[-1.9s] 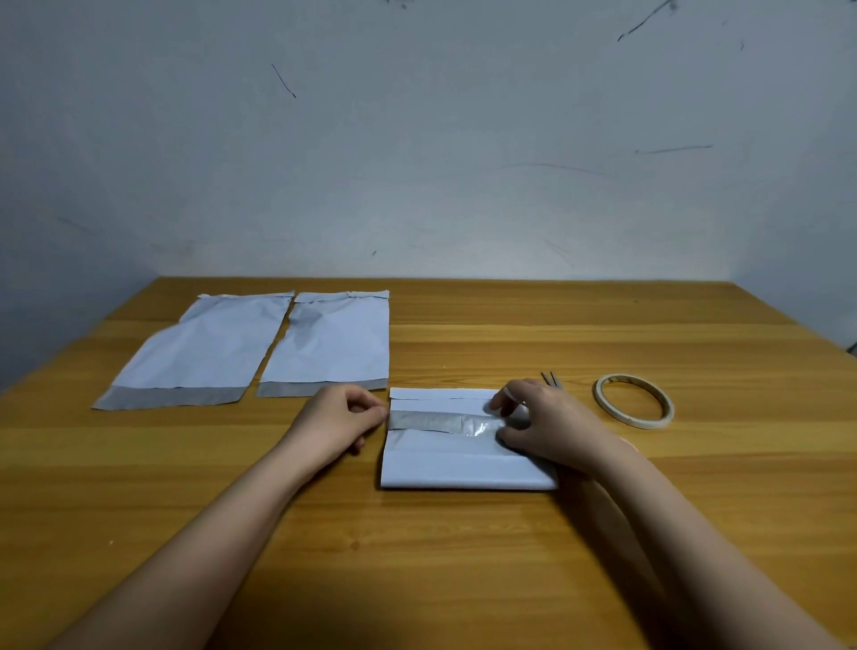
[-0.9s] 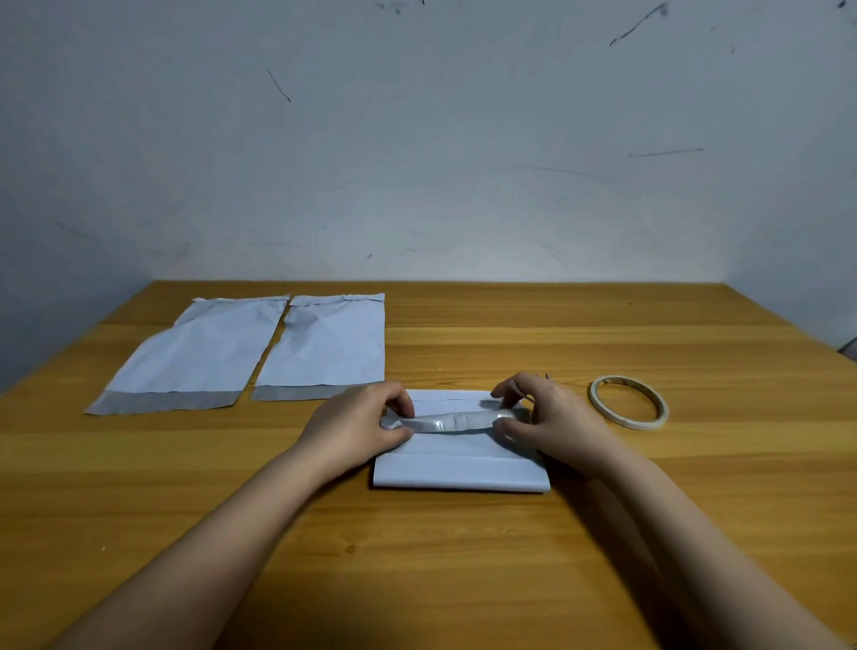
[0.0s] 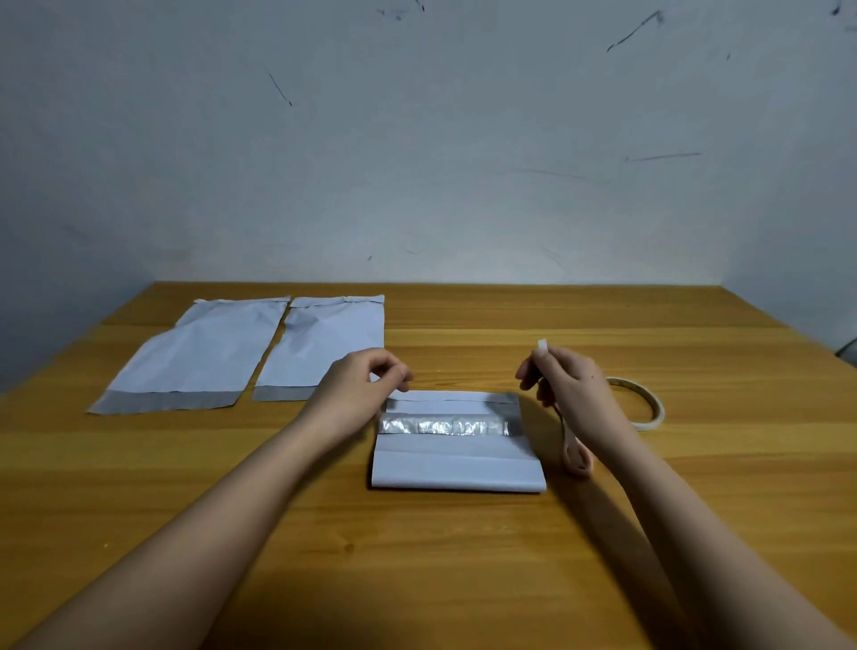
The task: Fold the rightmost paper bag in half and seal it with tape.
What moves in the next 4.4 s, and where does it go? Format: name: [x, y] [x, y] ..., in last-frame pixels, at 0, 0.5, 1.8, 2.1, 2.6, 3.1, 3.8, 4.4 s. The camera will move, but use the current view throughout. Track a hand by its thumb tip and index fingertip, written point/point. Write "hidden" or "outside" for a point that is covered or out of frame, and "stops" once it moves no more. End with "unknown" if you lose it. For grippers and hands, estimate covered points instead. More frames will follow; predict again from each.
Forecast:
white tape backing strip: [544, 351] [575, 325] outside outside outside hidden hidden hidden
left hand: [408, 362]/[413, 377] [562, 383]/[554, 363] outside outside outside outside outside outside
right hand: [537, 344]/[520, 377] [565, 326]/[549, 338] outside outside outside outside outside outside

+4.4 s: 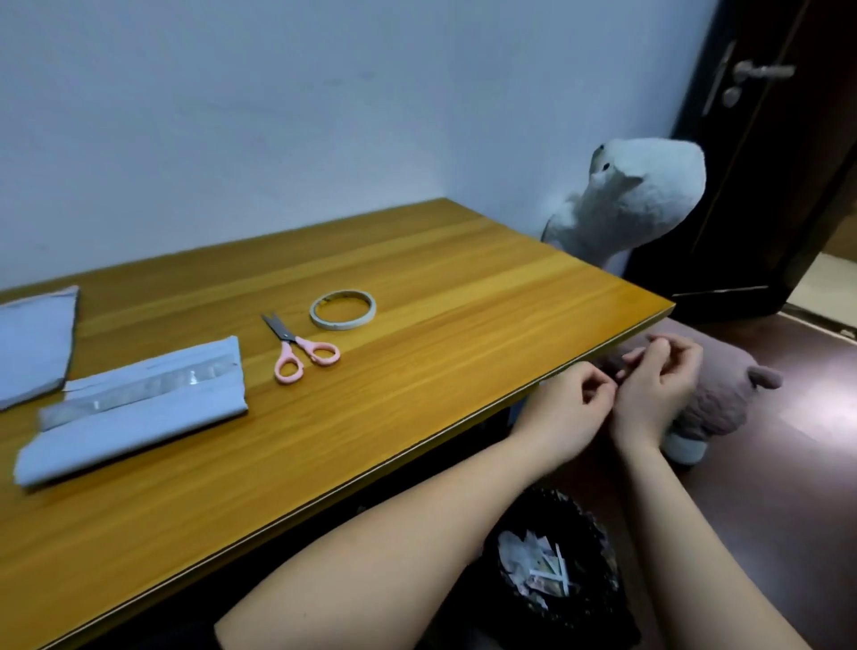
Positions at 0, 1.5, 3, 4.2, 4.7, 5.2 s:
folded white paper bag: [142, 410] [175, 407] [183, 407] [176, 410] [172, 406] [184, 406]
left hand: [608, 384]/[610, 390] [112, 374]/[118, 359] [84, 378]/[95, 359] [86, 401]/[86, 357] [71, 370]/[65, 365] [81, 366]/[78, 348]
right hand: [664, 342]/[655, 341] [164, 367]/[155, 358] [175, 366]/[171, 355] [170, 349]/[159, 354] [162, 316]/[157, 335] [205, 330]/[197, 326]

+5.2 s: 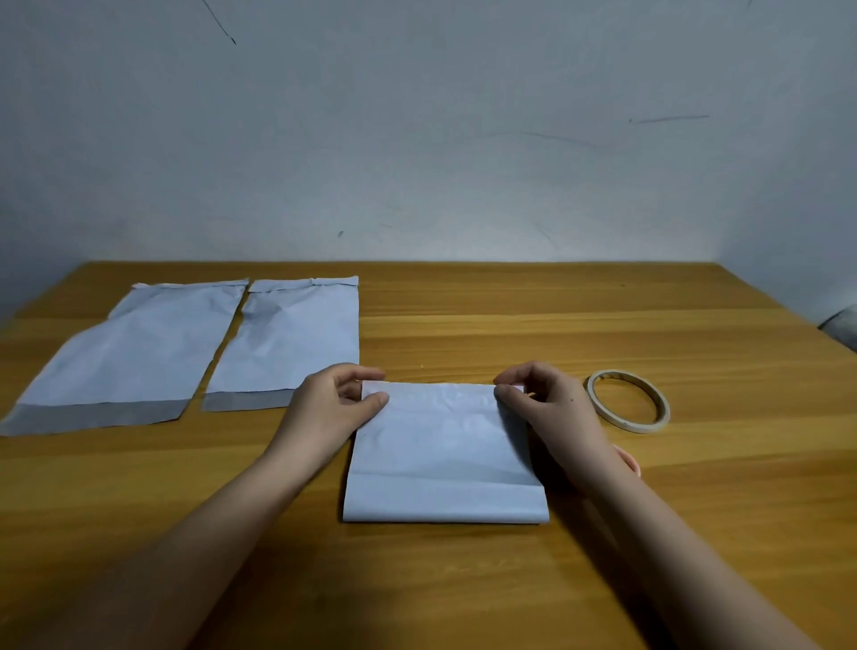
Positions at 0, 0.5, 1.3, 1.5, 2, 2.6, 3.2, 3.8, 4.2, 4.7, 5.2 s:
left hand: [388, 391]/[390, 373] [372, 389]/[376, 379] [372, 385]/[368, 376] [370, 388]/[366, 389] [376, 397]/[357, 375] [375, 394]/[358, 367] [378, 396]/[362, 368] [376, 396]/[363, 365] [378, 391]/[366, 361] [367, 426]/[396, 402] [371, 441]/[418, 401]
right hand: [497, 389]/[496, 385] [503, 395]/[495, 373] [512, 388]/[514, 362] [515, 389]/[512, 367] [508, 392]/[503, 374] [498, 383]/[493, 362] [494, 388]/[488, 365] stops

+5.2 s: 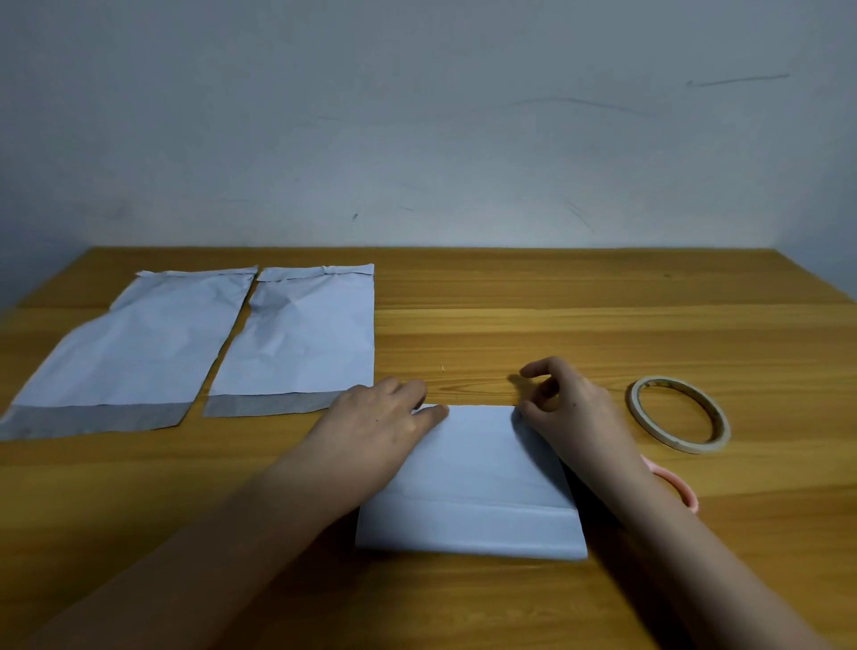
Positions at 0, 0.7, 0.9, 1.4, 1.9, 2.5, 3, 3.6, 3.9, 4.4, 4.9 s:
folded white paper bag: [466, 480] [469, 480] [468, 480] [465, 479] [481, 467] [485, 468] [446, 469] [460, 475] [464, 480] [496, 477] [496, 474]
left hand: [386, 454]/[439, 410] [434, 440]/[429, 430] [430, 433]/[433, 415] [402, 412]/[421, 395] [364, 451]/[391, 398] [373, 444]/[377, 438] [375, 450]/[375, 451] [405, 445]/[383, 429] [411, 491]/[424, 402] [398, 496]/[403, 412] [359, 478]/[376, 461]
right hand: [523, 399]/[520, 371] [504, 400]/[518, 366] [505, 397]/[523, 363] [542, 371]/[534, 355] [370, 463]/[371, 401] [370, 471]/[375, 399] [431, 460]/[444, 404] [486, 457]/[517, 403] [491, 451]/[512, 399] [394, 467]/[405, 416] [380, 478]/[368, 413]

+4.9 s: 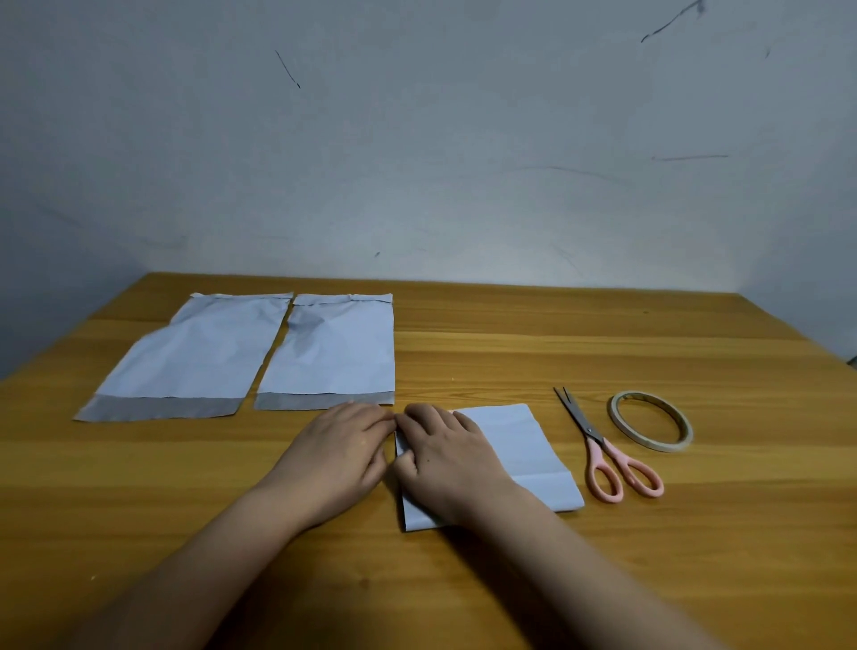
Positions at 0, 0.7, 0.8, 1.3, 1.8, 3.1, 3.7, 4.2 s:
folded white paper bag: [498, 456] [473, 465] [468, 465] [471, 467] [469, 465] [473, 465] stops
left hand: [388, 454]/[398, 448] [387, 440]/[382, 453] [388, 440]/[381, 454] [376, 454]/[381, 450] [394, 423]/[410, 393] [439, 442]/[406, 397] [447, 430]/[434, 398] [425, 412]/[421, 385]
right hand: [408, 447]/[392, 409] [445, 439]/[464, 399] [453, 437]/[476, 399] [475, 434]/[501, 396] [475, 436]/[502, 396] [503, 431]/[516, 395] [501, 433]/[504, 406] [508, 431]/[514, 399]

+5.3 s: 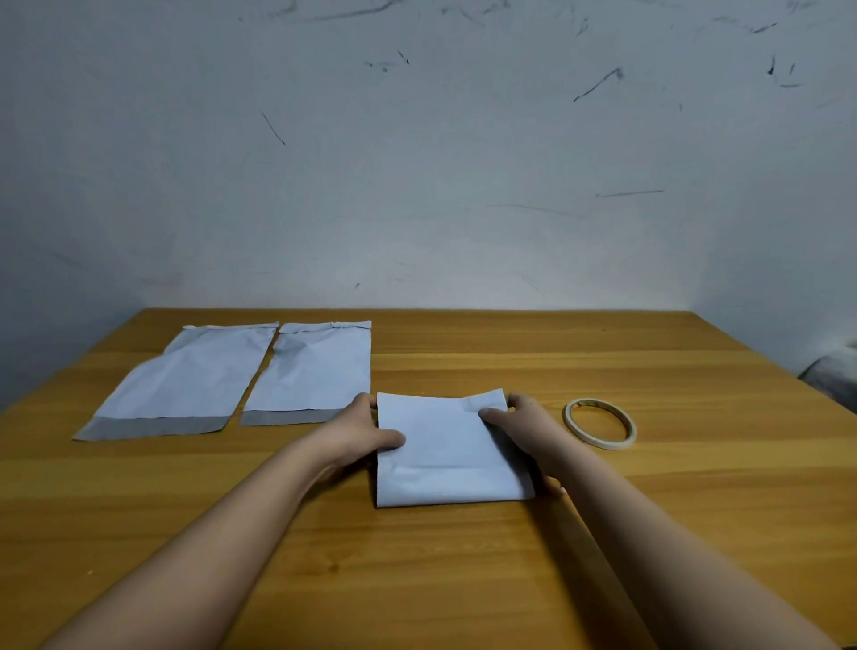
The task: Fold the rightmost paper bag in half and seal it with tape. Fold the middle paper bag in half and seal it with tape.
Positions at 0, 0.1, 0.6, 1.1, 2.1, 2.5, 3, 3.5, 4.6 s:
folded white paper bag: [449, 448] [447, 446] [444, 418] [437, 374] [426, 345] stops
white paper bag with gray flap: [316, 373] [316, 373] [316, 373] [316, 373] [316, 373] [316, 373] [316, 373] [316, 372] [317, 402]
left hand: [404, 437]/[387, 409] [395, 427]/[388, 408] [389, 407]/[394, 410] [412, 378]/[404, 369] [428, 373]/[412, 347] [415, 370]/[397, 340] [322, 382]/[305, 358] [285, 358]/[273, 356] [275, 408]/[295, 382]
right hand: [481, 405]/[483, 405] [480, 404]/[482, 408] [469, 395]/[473, 416] [455, 381]/[469, 373] [434, 362]/[439, 346] [426, 361]/[436, 337] [366, 373]/[372, 358] [337, 347]/[356, 337] [348, 406]/[345, 375]

